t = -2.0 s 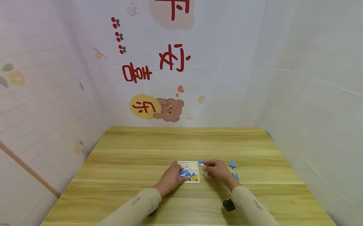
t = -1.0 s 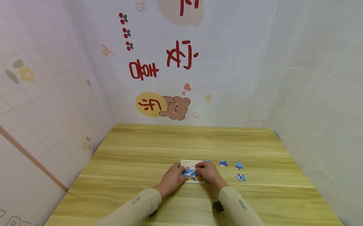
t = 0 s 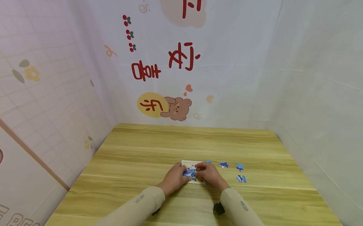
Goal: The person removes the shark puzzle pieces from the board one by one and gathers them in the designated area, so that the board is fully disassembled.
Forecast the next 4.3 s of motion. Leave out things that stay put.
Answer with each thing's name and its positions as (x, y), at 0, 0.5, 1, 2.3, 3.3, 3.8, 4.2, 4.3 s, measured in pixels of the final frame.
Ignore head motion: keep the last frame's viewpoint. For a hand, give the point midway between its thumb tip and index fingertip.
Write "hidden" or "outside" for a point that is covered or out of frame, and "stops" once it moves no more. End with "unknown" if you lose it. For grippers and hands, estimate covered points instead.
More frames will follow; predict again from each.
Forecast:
light blue and white puzzle piece: (193, 172) (193, 171) (196, 170) (219, 171) (225, 173) stops
right hand: (195, 173) (195, 171) (198, 169) (221, 172) (228, 176) (228, 173) (219, 171) (215, 171)

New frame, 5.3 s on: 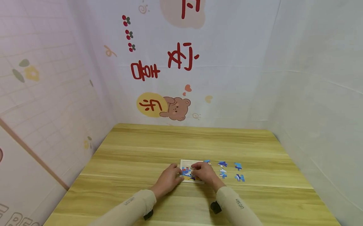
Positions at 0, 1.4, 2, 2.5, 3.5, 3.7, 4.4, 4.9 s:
blue puzzle piece with red patch: (186, 171) (186, 170) (187, 170) (189, 169) (210, 171) (210, 171) (210, 171) hidden
right hand: (191, 172) (188, 171) (187, 171) (190, 170) (211, 173) (212, 174) (214, 172) (204, 175)

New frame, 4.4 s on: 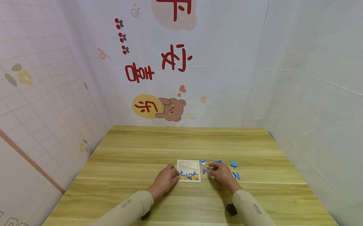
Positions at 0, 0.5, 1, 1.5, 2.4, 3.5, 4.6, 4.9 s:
blue corner puzzle piece with orange-yellow patch: (195, 177) (195, 177) (195, 176) (196, 176) (195, 176) (195, 177) (196, 180) (202, 182)
left hand: (179, 179) (184, 178) (187, 178) stops
right hand: (209, 171) (200, 174) (196, 178) (195, 178) (196, 180) (197, 180) (197, 184) (204, 186)

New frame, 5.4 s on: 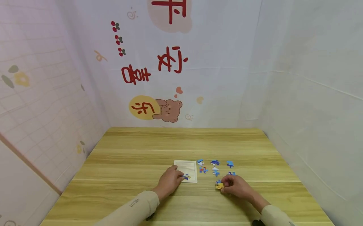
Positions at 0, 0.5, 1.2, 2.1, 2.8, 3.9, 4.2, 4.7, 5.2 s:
blue corner puzzle piece with orange-yellow patch: (220, 185) (234, 187) (233, 187) (233, 187) hidden (232, 186) stops
right hand: (222, 189) (235, 190) (236, 191) (235, 190) (207, 179) (187, 181) stops

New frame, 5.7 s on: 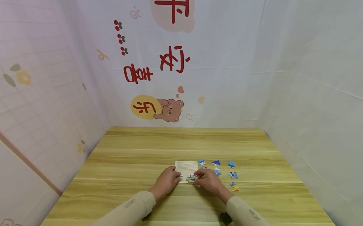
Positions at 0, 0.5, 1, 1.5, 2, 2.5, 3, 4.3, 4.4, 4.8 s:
dark blue, white and yellow edge puzzle piece: (192, 178) (203, 180) (215, 181) (219, 183) stops
right hand: (194, 181) (205, 183) (218, 184) (222, 187) (217, 183) (198, 179) (183, 178) (180, 180) stops

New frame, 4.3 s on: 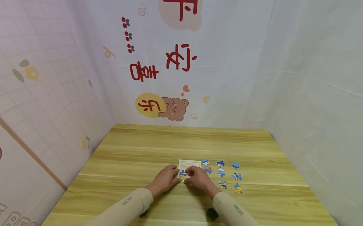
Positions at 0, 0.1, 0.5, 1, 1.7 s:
blue and sandy yellow corner puzzle piece: (183, 176) (183, 175) (182, 175) (185, 175) (201, 176)
right hand: (184, 180) (184, 180) (184, 179) (186, 178) (202, 177)

